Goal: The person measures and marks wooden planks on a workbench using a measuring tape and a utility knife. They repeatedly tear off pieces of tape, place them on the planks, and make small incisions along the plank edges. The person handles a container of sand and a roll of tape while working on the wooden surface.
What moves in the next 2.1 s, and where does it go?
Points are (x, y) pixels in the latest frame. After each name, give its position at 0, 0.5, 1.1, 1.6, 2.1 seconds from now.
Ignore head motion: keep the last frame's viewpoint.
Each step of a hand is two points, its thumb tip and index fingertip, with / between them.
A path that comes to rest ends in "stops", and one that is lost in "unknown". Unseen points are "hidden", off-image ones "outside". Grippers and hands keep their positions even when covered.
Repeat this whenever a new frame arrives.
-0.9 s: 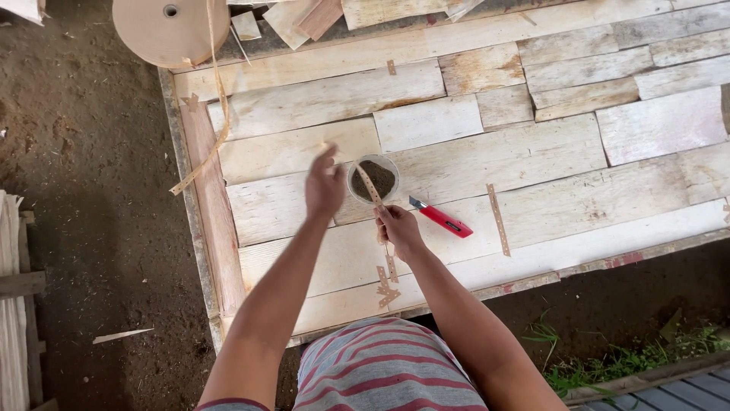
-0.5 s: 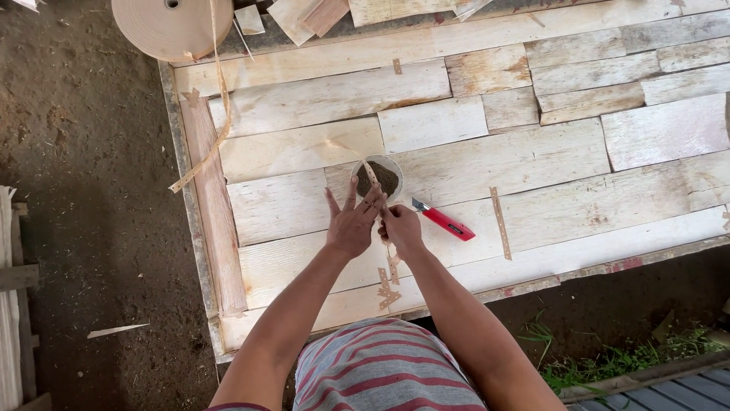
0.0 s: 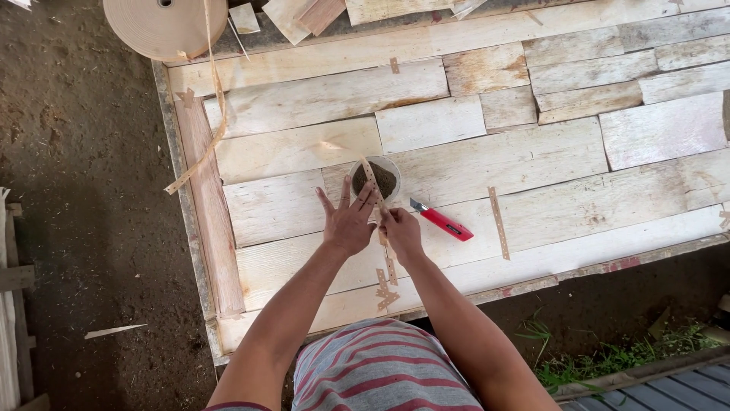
left hand: (375, 225)/(376, 191) (371, 226)/(379, 194) (381, 227)/(391, 188) stops
right hand: (383, 210)/(382, 215) (379, 201)/(394, 205) (388, 201)/(391, 212) stops

